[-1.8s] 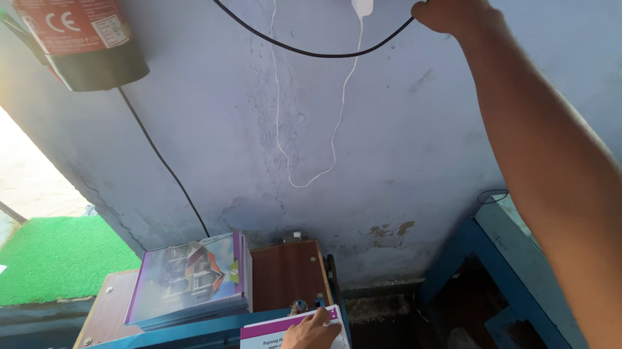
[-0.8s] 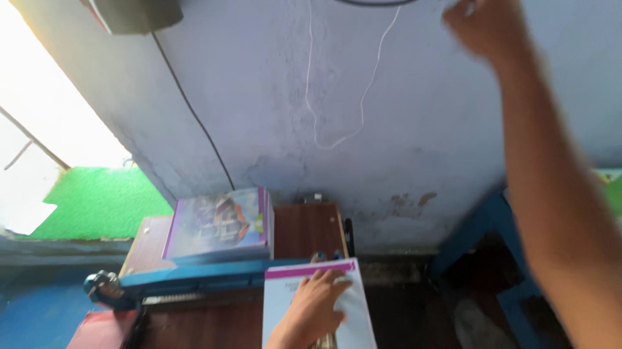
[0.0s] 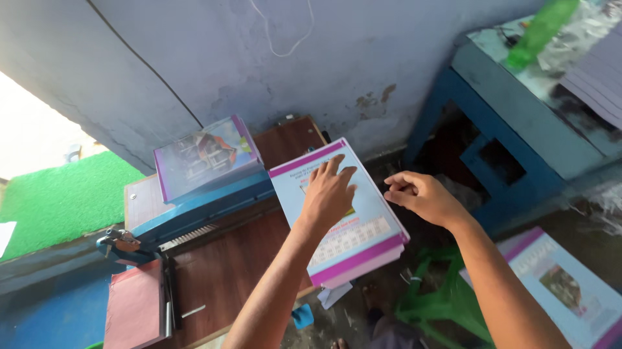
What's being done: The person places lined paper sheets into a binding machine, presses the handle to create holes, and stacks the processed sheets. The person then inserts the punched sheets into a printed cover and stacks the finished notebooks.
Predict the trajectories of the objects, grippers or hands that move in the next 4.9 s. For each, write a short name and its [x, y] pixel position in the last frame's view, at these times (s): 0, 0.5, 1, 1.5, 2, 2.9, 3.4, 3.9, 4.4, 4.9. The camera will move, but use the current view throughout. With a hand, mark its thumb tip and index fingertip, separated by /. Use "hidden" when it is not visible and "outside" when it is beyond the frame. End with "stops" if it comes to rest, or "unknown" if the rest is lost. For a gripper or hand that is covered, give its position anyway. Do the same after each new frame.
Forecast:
bundle of punched notebooks with light blue and purple cover: [337, 211] [337, 211] [337, 211] [337, 211] [337, 211] [337, 211] [335, 202] stops
left hand: [356, 191]/[356, 170] [381, 281]/[383, 221] [382, 275]/[393, 222] [385, 272]/[398, 223] [386, 270]/[396, 220] [385, 270]/[396, 224] [387, 274]/[393, 213] [391, 294]/[400, 280] [289, 277]/[325, 259] [311, 230]/[318, 239]
right hand: [387, 195]/[387, 184] [392, 220]/[387, 209] [413, 214]/[403, 235] [435, 220]/[416, 246] [439, 213]/[419, 245] [438, 216]/[417, 240] [403, 214]/[393, 224] [390, 213]/[385, 214] [392, 207]/[384, 214] [393, 213]/[383, 218]

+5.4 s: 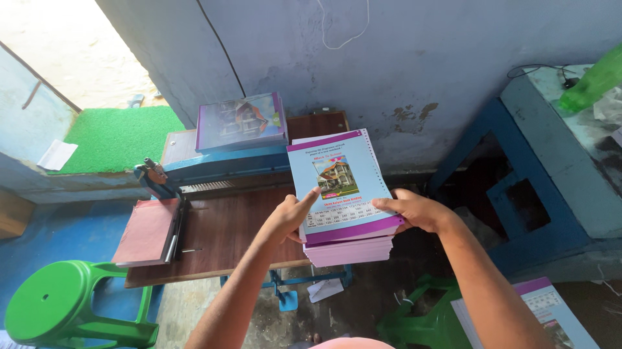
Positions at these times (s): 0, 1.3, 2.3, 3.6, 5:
bundle of punched notebooks with light blue and purple cover: [342, 186] [342, 184] [334, 157] [337, 146] [335, 147]
left hand: [316, 190]/[306, 209] [306, 179]/[313, 193] [305, 172]/[307, 161] [306, 165]/[282, 127] [305, 159]/[286, 137]
right hand: [376, 200]/[380, 202] [374, 202]/[380, 201] [368, 161]/[372, 145] [374, 161]/[369, 135] [361, 157]/[364, 137]

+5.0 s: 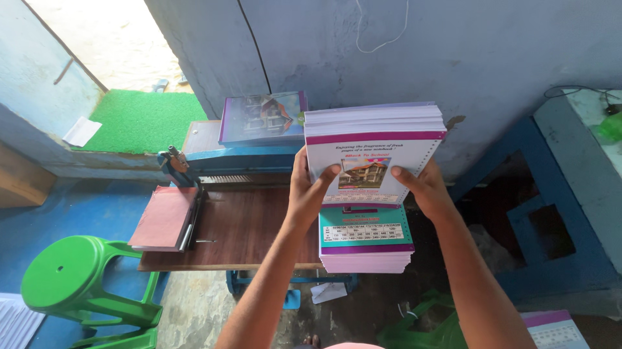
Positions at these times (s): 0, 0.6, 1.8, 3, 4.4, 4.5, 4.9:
bundle of punched notebooks with light blue and purple cover: [369, 158] [368, 153] [366, 153] [368, 150] [368, 137] [373, 124] [377, 137]
left hand: [338, 167]/[319, 142] [343, 162]/[317, 133] [345, 171]/[313, 130] [343, 160]/[324, 140] [325, 184]/[302, 151] [321, 181]/[300, 150] [310, 169]/[308, 150]
right hand: [395, 170]/[398, 149] [388, 171]/[394, 144] [384, 173]/[390, 148] [421, 132]/[446, 85] [363, 139]/[378, 89] [380, 123]/[401, 73] [424, 133]/[437, 108]

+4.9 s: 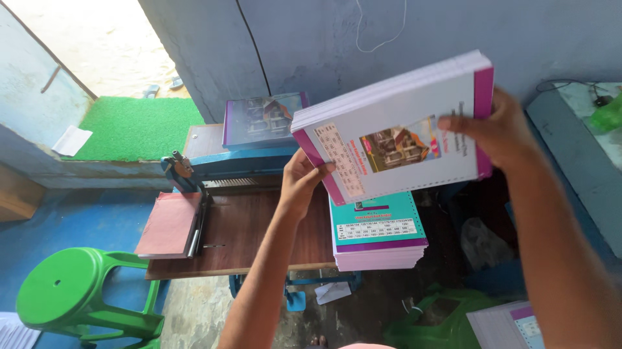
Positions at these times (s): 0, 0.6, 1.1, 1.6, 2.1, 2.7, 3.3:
bundle of punched notebooks with light blue and purple cover: [397, 133] [391, 173] [390, 172] [390, 168] [389, 169] [389, 163] [384, 167]
left hand: [331, 167]/[326, 149] [335, 185]/[325, 156] [339, 180]/[322, 153] [337, 174]/[322, 153] [339, 177]/[321, 151] [337, 171]/[322, 149] [340, 178]/[322, 153]
right hand: [444, 127]/[454, 102] [429, 182]/[435, 165] [436, 188]/[434, 172] [435, 184]/[432, 168] [436, 187]/[430, 173] [436, 185]/[430, 171] [431, 188]/[424, 174]

